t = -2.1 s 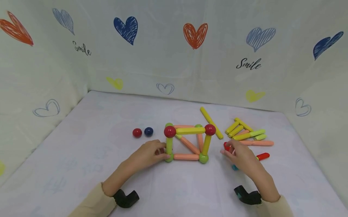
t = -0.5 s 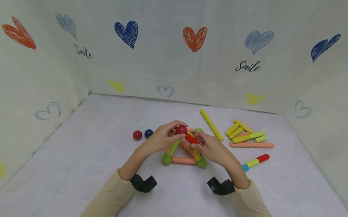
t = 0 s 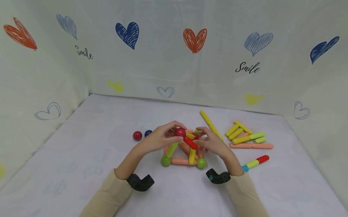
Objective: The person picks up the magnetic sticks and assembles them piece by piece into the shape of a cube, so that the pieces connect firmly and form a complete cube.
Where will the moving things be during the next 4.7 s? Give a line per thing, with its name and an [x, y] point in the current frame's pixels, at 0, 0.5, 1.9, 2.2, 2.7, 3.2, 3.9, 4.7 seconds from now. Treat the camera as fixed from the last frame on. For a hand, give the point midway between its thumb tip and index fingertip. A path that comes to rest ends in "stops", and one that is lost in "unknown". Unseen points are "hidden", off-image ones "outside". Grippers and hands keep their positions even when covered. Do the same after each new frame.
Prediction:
short red magnetic stick: [190, 143] [187, 143] [175, 148] stops
left hand: [183, 136] [177, 137] [175, 140] [178, 143] [177, 143] [178, 144] [179, 143] [168, 141]
right hand: [194, 136] [193, 137] [200, 141] [204, 127] [190, 135] [189, 134] [230, 152] [241, 144]

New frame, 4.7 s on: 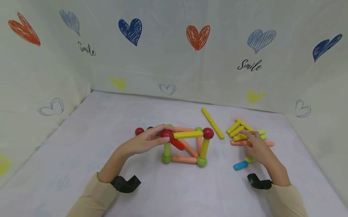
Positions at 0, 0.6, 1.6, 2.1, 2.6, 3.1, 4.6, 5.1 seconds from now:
yellow magnetic stick: [240, 137] [246, 130] [191, 157] [190, 158] [189, 159] [188, 156] [190, 155] [190, 153]
left hand: [171, 138] [171, 137] [171, 139] [171, 139] [170, 139] [171, 141] [171, 144] [175, 147]
right hand: [242, 141] [243, 134] [185, 157] [188, 163] [192, 170] [188, 162] [199, 160] [195, 159]

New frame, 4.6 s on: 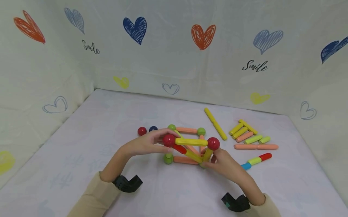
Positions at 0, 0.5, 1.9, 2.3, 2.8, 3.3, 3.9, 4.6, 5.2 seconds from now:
magnetic stick-and-ball cube frame: [189, 148] [190, 148] [191, 145] [192, 145] [192, 145] [190, 145] [188, 140] [190, 137] [190, 136]
short red magnetic stick: [180, 149] [180, 148] [180, 138] [178, 134] [178, 134] [175, 129] hidden hidden hidden
yellow magnetic stick: [194, 157] [193, 155] [192, 153] [187, 153] [187, 152] [180, 149] hidden hidden hidden
left hand: [174, 145] [178, 148] [168, 150] [166, 146] [184, 164] [177, 157] [172, 143] [179, 135] [180, 138]
right hand: [202, 161] [198, 160] [199, 168] [200, 168] [213, 150] [210, 157] [202, 162] [210, 149] [222, 137]

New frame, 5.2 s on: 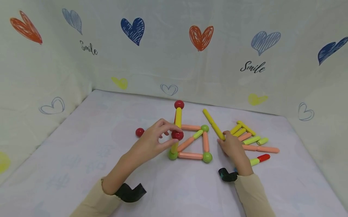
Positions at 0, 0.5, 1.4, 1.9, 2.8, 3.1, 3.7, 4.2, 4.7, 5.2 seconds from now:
yellow magnetic stick: [219, 132] [221, 129] [224, 130] [211, 129] [197, 136] stops
yellow magnetic stick: [208, 116] [208, 116] [211, 126] stops
red magnetic ball: [140, 133] [140, 133] [140, 133] [140, 133] [140, 133] [140, 133] [140, 133] [141, 131] [146, 139] [161, 159]
left hand: [177, 139] [176, 138] [175, 138] [175, 138] [175, 138] [171, 132] [138, 126] [138, 131] [143, 140] [157, 161]
right hand: [221, 138] [224, 136] [234, 128] [219, 127] [204, 138] stops

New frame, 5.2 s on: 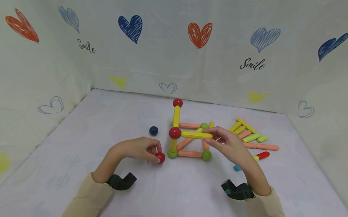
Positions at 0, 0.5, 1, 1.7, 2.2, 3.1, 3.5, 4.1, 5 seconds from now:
red magnetic ball: [160, 158] [177, 167] [184, 163] [185, 164] [186, 167] [186, 167] [186, 167] [186, 167] [208, 149]
left hand: [156, 160] [175, 170] [187, 156] [187, 155] [180, 143] [183, 135] stops

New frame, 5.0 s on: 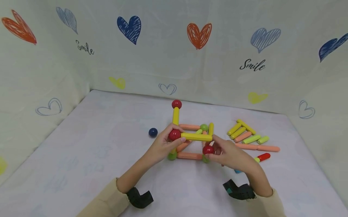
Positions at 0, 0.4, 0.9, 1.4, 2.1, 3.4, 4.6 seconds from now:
yellow magnetic stick: [211, 130] [211, 130] [211, 130] [211, 130] [211, 130] [219, 129] [212, 148]
red magnetic ball: [208, 151] [218, 140] stops
right hand: [205, 153] [215, 141] [214, 139] [215, 140] [211, 146] [219, 136] [208, 156]

